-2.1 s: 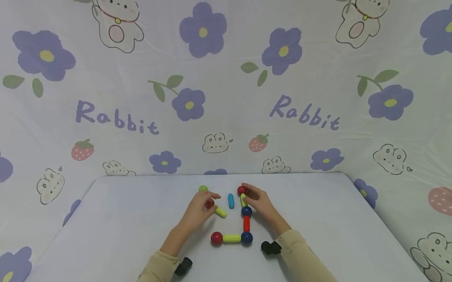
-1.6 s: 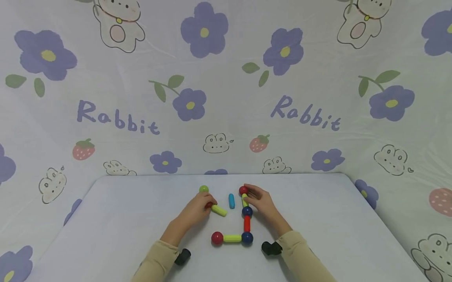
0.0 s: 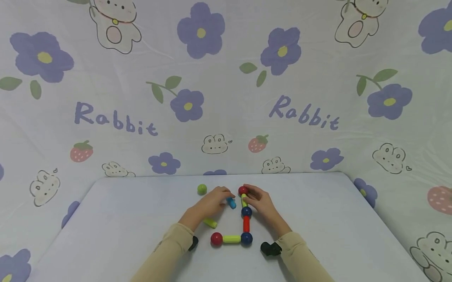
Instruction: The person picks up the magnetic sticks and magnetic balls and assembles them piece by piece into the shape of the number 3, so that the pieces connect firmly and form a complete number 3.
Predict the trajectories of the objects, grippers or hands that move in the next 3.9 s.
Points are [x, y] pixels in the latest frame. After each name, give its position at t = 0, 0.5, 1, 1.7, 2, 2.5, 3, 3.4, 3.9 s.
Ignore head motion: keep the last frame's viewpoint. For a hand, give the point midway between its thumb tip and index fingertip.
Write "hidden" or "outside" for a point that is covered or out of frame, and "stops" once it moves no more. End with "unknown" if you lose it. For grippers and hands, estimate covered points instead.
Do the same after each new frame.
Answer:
light blue magnetic stick: [231, 202] [231, 200] [230, 197] [231, 191] stops
left hand: [234, 196] [232, 194] [231, 193] [231, 186] [223, 177] [211, 175] [208, 181] stops

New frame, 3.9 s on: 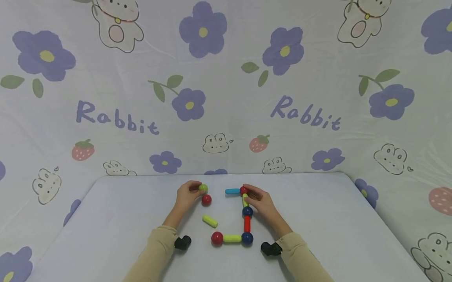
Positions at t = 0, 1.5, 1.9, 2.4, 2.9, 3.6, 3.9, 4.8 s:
green magnetic ball: [203, 189] [213, 184] [217, 186] [217, 188] [220, 190] stops
left hand: [209, 184] [219, 180] [222, 182] [223, 184] [224, 185] [224, 186] [220, 184] [219, 190]

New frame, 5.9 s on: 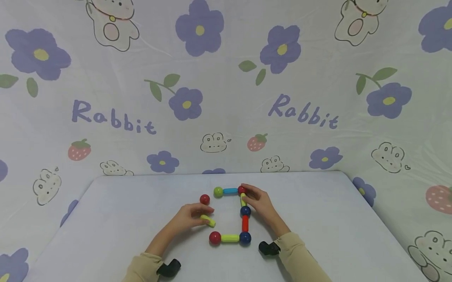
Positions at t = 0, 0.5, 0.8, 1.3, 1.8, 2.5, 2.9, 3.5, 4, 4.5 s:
yellow-green magnetic stick: [208, 221] [208, 221] [209, 221] [213, 217] [217, 213] [224, 211] [229, 210] [232, 210] stops
left hand: [217, 209] [217, 213] [216, 213] [219, 210] [223, 207] [230, 204] [234, 203] [236, 203] [237, 203] [232, 196]

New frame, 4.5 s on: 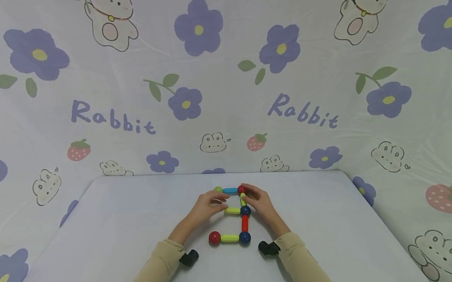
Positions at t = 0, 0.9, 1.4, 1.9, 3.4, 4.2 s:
red magnetic ball: [204, 198] [204, 198] [204, 198] [205, 200] [216, 207] hidden
left hand: [232, 196] [216, 184] [213, 191] [213, 193] [224, 200] unknown

